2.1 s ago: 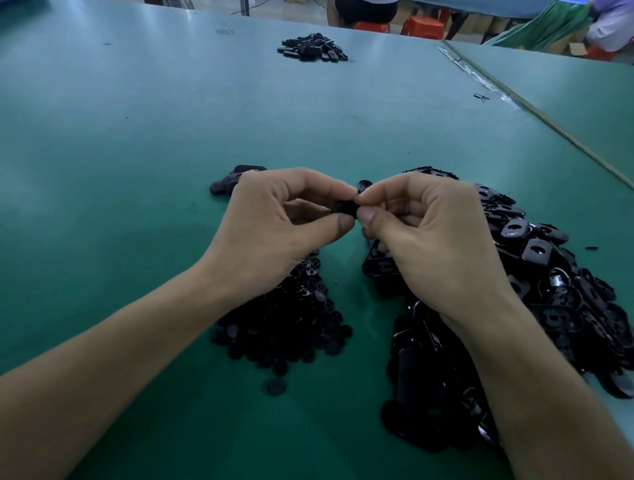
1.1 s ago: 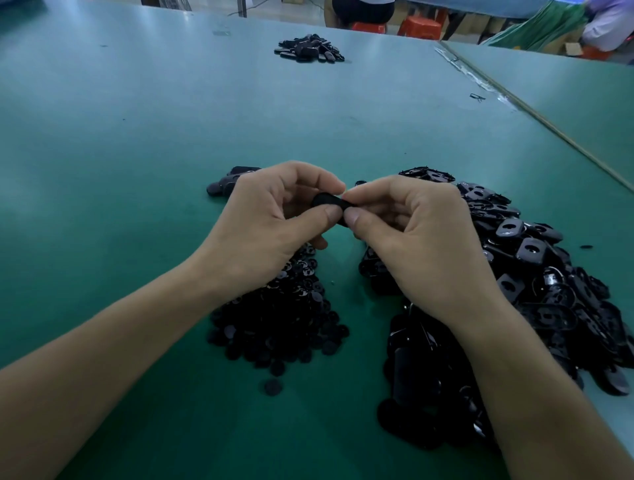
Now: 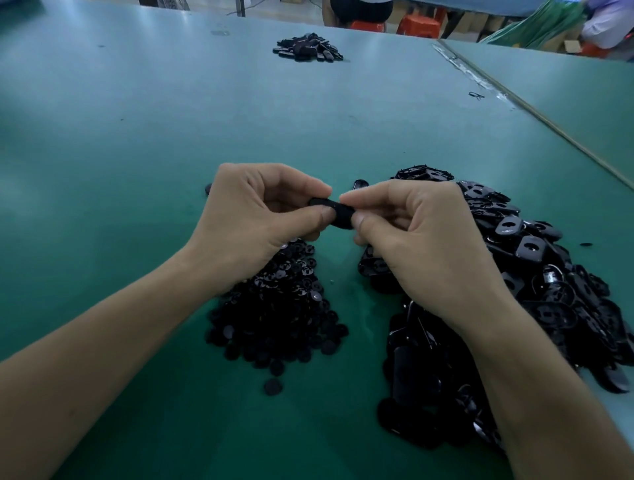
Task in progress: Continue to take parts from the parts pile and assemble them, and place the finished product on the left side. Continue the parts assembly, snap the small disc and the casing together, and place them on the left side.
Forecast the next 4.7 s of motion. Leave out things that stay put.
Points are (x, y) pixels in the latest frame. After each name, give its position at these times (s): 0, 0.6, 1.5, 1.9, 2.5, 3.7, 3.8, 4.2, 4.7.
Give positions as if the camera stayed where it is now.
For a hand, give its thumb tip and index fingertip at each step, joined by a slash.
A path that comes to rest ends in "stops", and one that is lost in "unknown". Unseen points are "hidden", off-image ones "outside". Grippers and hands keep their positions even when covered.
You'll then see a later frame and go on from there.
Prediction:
black oval plastic casing: (333, 211) (253, 174) hidden hidden hidden hidden hidden hidden hidden
black oval plastic casing: hidden hidden hidden (324, 191) (321, 193) (311, 192) (315, 194) (325, 201) (327, 205)
left hand: (329, 215)/(327, 196) (249, 161)/(247, 156) (292, 185)/(292, 179) (306, 172)/(313, 170) (316, 187)/(313, 185) (307, 195)/(304, 176) (312, 197)/(310, 178) (320, 205)/(320, 185) (326, 210)/(330, 191)
right hand: (354, 213)/(338, 204) (377, 195)/(353, 184) (358, 187)/(336, 184) (338, 195)/(331, 181) (336, 213)/(342, 194) (321, 213)/(325, 229) (326, 214)/(323, 221) (341, 208)/(341, 195) (338, 207)/(338, 205)

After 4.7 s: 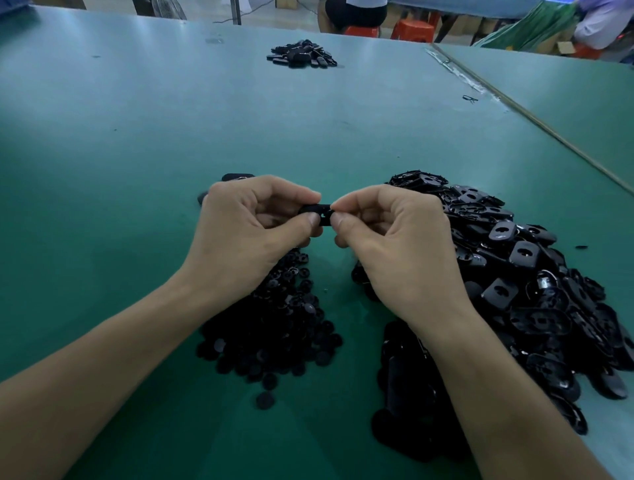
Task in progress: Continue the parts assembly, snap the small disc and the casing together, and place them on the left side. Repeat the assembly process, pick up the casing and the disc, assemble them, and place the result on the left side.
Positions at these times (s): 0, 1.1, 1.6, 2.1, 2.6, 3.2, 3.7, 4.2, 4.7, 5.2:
black oval plastic casing: (318, 214) (310, 210) (314, 216) (318, 219) (313, 220) (243, 185) (249, 192) hidden hidden hidden
black oval plastic casing: hidden hidden hidden hidden hidden hidden hidden (361, 208) (323, 206) (325, 210)
left hand: (317, 218)/(321, 199) (326, 217)/(323, 198) (320, 226)/(316, 185) (323, 232)/(318, 205) (317, 231)/(312, 208) (245, 176)/(239, 161) (244, 177)/(242, 177) (327, 211)/(328, 205) (310, 199)/(310, 191) (324, 214)/(319, 201)
right hand: (330, 215)/(329, 214) (326, 215)/(315, 199) (326, 217)/(319, 203) (328, 227)/(330, 223) (328, 226)/(320, 217) (402, 236)/(392, 215) (416, 229)/(402, 203) (365, 206)/(349, 188) (334, 212)/(335, 186) (341, 203)/(337, 205)

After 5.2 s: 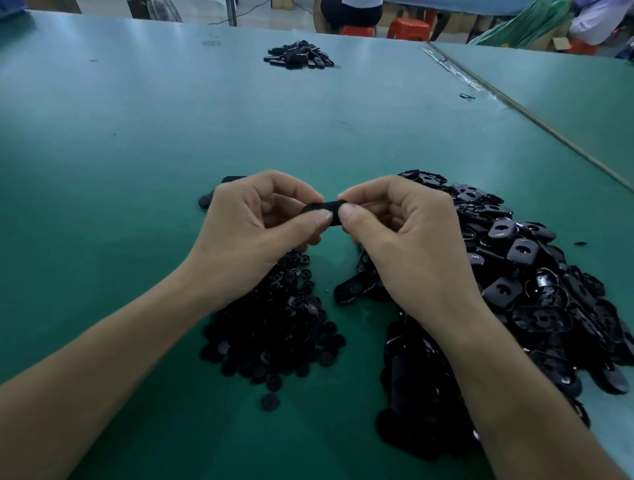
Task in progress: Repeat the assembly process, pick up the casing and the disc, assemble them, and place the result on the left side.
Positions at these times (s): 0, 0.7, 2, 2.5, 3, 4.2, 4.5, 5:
black oval plastic casing: (326, 212) (295, 212) (300, 194) (306, 201) (318, 203) (328, 215) (323, 216) (324, 219)
left hand: (325, 216)/(320, 203) (302, 189)/(295, 194) (295, 191)/(292, 173) (302, 202)/(300, 180) (309, 208)/(311, 194) (325, 220)/(330, 205) (328, 226)/(331, 207) (325, 228)/(332, 209)
right hand: (342, 205)/(338, 207) (295, 259)/(299, 256) (303, 261)/(298, 265) (325, 225)/(315, 208) (331, 214)/(330, 206) (328, 220)/(340, 205) (329, 221)/(342, 217) (328, 221)/(345, 217)

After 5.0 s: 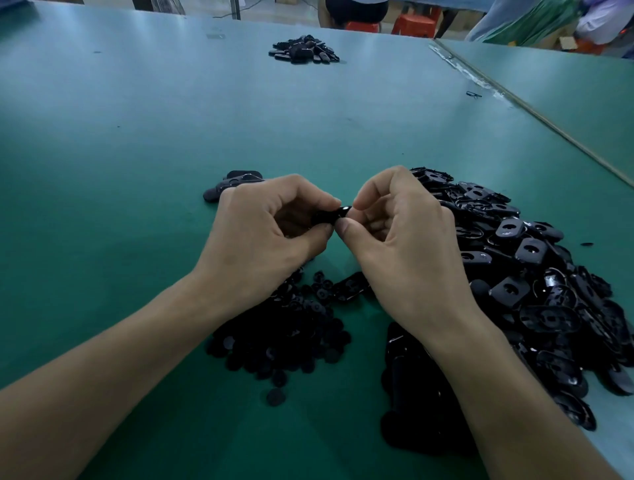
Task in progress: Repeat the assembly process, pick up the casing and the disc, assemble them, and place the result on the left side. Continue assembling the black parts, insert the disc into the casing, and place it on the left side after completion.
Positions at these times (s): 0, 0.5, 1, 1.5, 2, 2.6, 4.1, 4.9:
black oval plastic casing: (352, 287) (352, 287) (352, 287) (352, 287) (352, 287) (352, 287) (345, 207) (303, 200)
left hand: (332, 225)/(341, 205) (330, 224)/(344, 207) (340, 218)/(333, 201) (332, 220)/(334, 195) (333, 232)/(337, 213) (316, 211)/(318, 199) (338, 211)/(342, 202) (314, 176)/(315, 189)
right hand: (336, 217)/(354, 213) (339, 218)/(359, 210) (340, 207)/(356, 209) (338, 213)/(339, 205) (339, 223)/(336, 220) (339, 222)/(341, 202) (359, 194)/(360, 195) (330, 267)/(317, 265)

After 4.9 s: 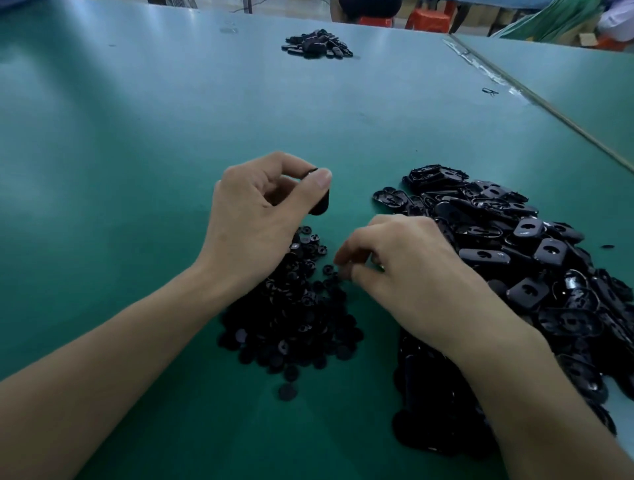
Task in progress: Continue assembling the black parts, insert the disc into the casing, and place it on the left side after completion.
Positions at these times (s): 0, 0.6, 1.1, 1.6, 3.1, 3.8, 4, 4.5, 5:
black oval plastic casing: (318, 193) (326, 196) (347, 201) (354, 205) (340, 200) (342, 199) (348, 203) (346, 202) (333, 198)
left hand: (329, 170)/(330, 182) (325, 185)/(317, 180) (339, 196)/(340, 189) (347, 203)/(350, 195) (343, 208)/(342, 182) (341, 203)/(341, 193) (350, 211)/(350, 196) (346, 214)/(352, 197) (344, 206)/(339, 188)
right hand: (342, 263)/(328, 260) (353, 217)/(347, 230) (363, 208)/(358, 210) (366, 203)/(367, 202) (359, 207)/(354, 187) (358, 203)/(355, 190) (361, 206)/(352, 200) (353, 211)/(355, 206) (344, 209)/(338, 195)

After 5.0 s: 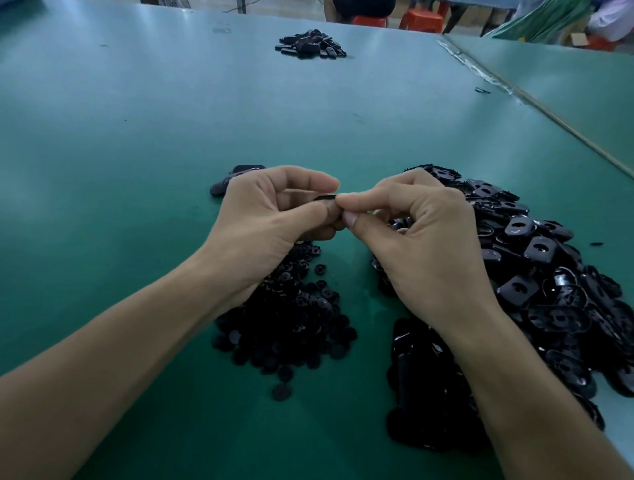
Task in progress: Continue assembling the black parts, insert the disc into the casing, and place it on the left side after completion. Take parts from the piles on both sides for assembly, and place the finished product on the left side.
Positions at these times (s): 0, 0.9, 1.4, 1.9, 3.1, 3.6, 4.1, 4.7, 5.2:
black oval plastic casing: (328, 200) (343, 219) (330, 206) (250, 174) hidden hidden hidden hidden hidden
black oval plastic casing: hidden hidden hidden hidden (353, 212) (340, 201) (326, 186) (319, 182) (324, 189)
small black disc: (320, 269) (320, 269) (320, 269) (320, 269) (320, 269) (320, 269) (320, 269) (336, 244) (351, 221)
left hand: (339, 208)/(334, 190) (348, 229)/(345, 205) (327, 209)/(323, 190) (254, 162)/(241, 160) (338, 196)/(343, 189) (337, 189)/(338, 169) (335, 198)/(335, 168) (317, 180)/(322, 164) (312, 186)/(320, 172)
right hand: (339, 210)/(333, 196) (351, 225)/(352, 221) (365, 208)/(354, 197) (370, 234)/(382, 207) (367, 192)/(371, 202) (349, 202)/(349, 205) (340, 231)/(334, 226) (330, 246)/(325, 255) (356, 212)/(339, 210)

